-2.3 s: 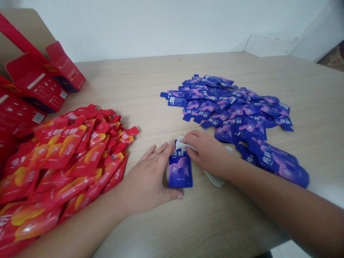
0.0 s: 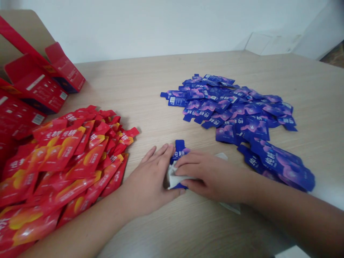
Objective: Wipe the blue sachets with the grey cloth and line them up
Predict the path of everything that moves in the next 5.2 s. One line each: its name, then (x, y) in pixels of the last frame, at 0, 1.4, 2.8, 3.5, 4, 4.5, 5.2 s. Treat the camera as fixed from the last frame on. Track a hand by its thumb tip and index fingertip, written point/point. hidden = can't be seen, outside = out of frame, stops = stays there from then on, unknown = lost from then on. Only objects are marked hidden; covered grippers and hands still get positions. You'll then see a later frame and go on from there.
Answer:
grey cloth: (185, 178) (186, 176) (206, 161) (209, 157) (217, 175) (193, 178) (207, 175)
blue sachet: (180, 165) (179, 160) (183, 162) (190, 158) (182, 180) (179, 173) (182, 169)
left hand: (183, 191)/(178, 147) (181, 186)/(174, 146) (182, 190)/(189, 161) (178, 186)/(194, 168) (191, 214)/(181, 151) (190, 201)/(177, 145) (183, 186)/(173, 145)
right hand: (185, 182)/(176, 181) (185, 179)/(179, 180) (189, 140)/(189, 138) (201, 133)/(201, 131) (194, 154)/(192, 148) (180, 171)/(174, 172) (184, 158)/(181, 155)

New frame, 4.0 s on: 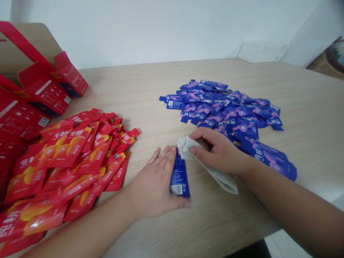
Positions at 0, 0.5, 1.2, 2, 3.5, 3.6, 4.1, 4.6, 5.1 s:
grey cloth: (210, 168) (190, 173) (202, 170) (191, 162) (205, 189) (207, 188) (205, 183) (204, 187) (203, 170)
blue sachet: (180, 176) (177, 169) (179, 166) (181, 166) (180, 164) (180, 163) (180, 158) (178, 166) (180, 167)
left hand: (188, 207)/(178, 150) (187, 195)/(174, 144) (180, 182)/(171, 144) (182, 182)/(170, 148) (183, 189)/(175, 148) (180, 189)/(175, 148) (184, 193)/(182, 152) (183, 190)/(180, 151) (175, 183)/(173, 145)
right hand: (190, 151)/(188, 145) (177, 168)/(172, 169) (182, 155)/(179, 153) (181, 158)/(173, 156) (190, 188)/(181, 191) (190, 185)/(180, 188) (192, 182)/(182, 184) (188, 187)/(180, 187) (184, 159)/(178, 156)

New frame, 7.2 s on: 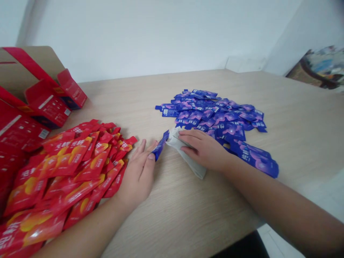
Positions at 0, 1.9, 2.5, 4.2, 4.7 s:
grey cloth: (187, 154) (193, 162) stops
blue sachet: (160, 147) (280, 164) (277, 164) hidden (276, 141)
small bunch of blue sachets: (252, 156) (252, 156) (250, 159) hidden (262, 126)
large pile of blue sachets: (211, 113) hidden (201, 117) stops
left hand: (154, 156)/(159, 143) (178, 178)/(190, 164) stops

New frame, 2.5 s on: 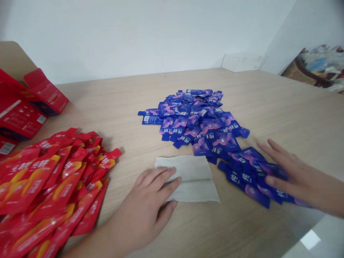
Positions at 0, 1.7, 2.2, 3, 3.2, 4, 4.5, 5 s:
blue sachet: (290, 189) hidden (277, 150) (275, 133) (260, 127) (284, 145) stops
blue sachet: hidden hidden hidden hidden hidden hidden (194, 93) (181, 100)
small bunch of blue sachets: (254, 176) hidden (262, 132) (258, 127) (251, 125) (262, 129) stops
large pile of blue sachets: (196, 122) (196, 122) (196, 122) (196, 122) (196, 122) (191, 126) stops
left hand: (170, 200)/(183, 182) (170, 199)/(182, 182) (170, 200)/(182, 182) (172, 200)/(182, 183) (171, 201)/(182, 183) (176, 205)/(182, 182) (176, 185)/(176, 177) unknown

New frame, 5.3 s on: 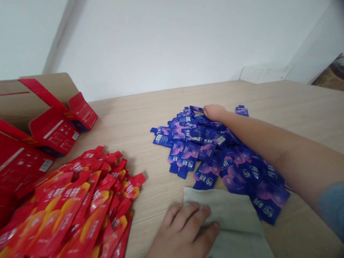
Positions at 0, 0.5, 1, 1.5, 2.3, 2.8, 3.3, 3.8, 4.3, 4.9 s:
grey cloth: (227, 224) (227, 224) (210, 222) (221, 236) (217, 242) outside (228, 229) (219, 246) (230, 229) (218, 248)
blue sachet: (198, 110) (195, 201) (173, 222) (198, 244) (192, 236) (190, 230) (194, 241) (194, 241) (194, 238) (194, 238)
left hand: (213, 243)/(219, 227) outside (173, 223)/(166, 188) outside/(191, 233) outside/(187, 195) outside/(188, 198) outside/(188, 195) outside/(190, 200) outside/(189, 198) outside/(190, 200)
right hand: (201, 114)/(203, 110) (214, 178)/(208, 182) (217, 248)/(201, 209) (216, 233)/(190, 228) (196, 234)/(185, 225) outside (198, 221)/(193, 224) (197, 255)/(191, 253) (201, 210)/(194, 208) (197, 248)/(196, 250)

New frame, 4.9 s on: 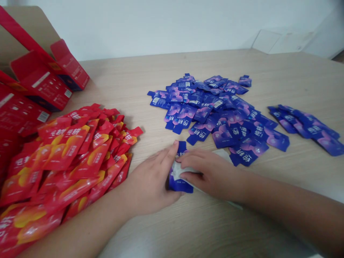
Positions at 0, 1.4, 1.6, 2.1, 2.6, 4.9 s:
grey cloth: (199, 176) (202, 179) (207, 170) (204, 181) (209, 170) (213, 168)
right hand: (182, 175)/(181, 177) (183, 177)/(180, 182) (185, 164)/(178, 162) (186, 182)/(178, 183) (187, 159)/(181, 159) unknown

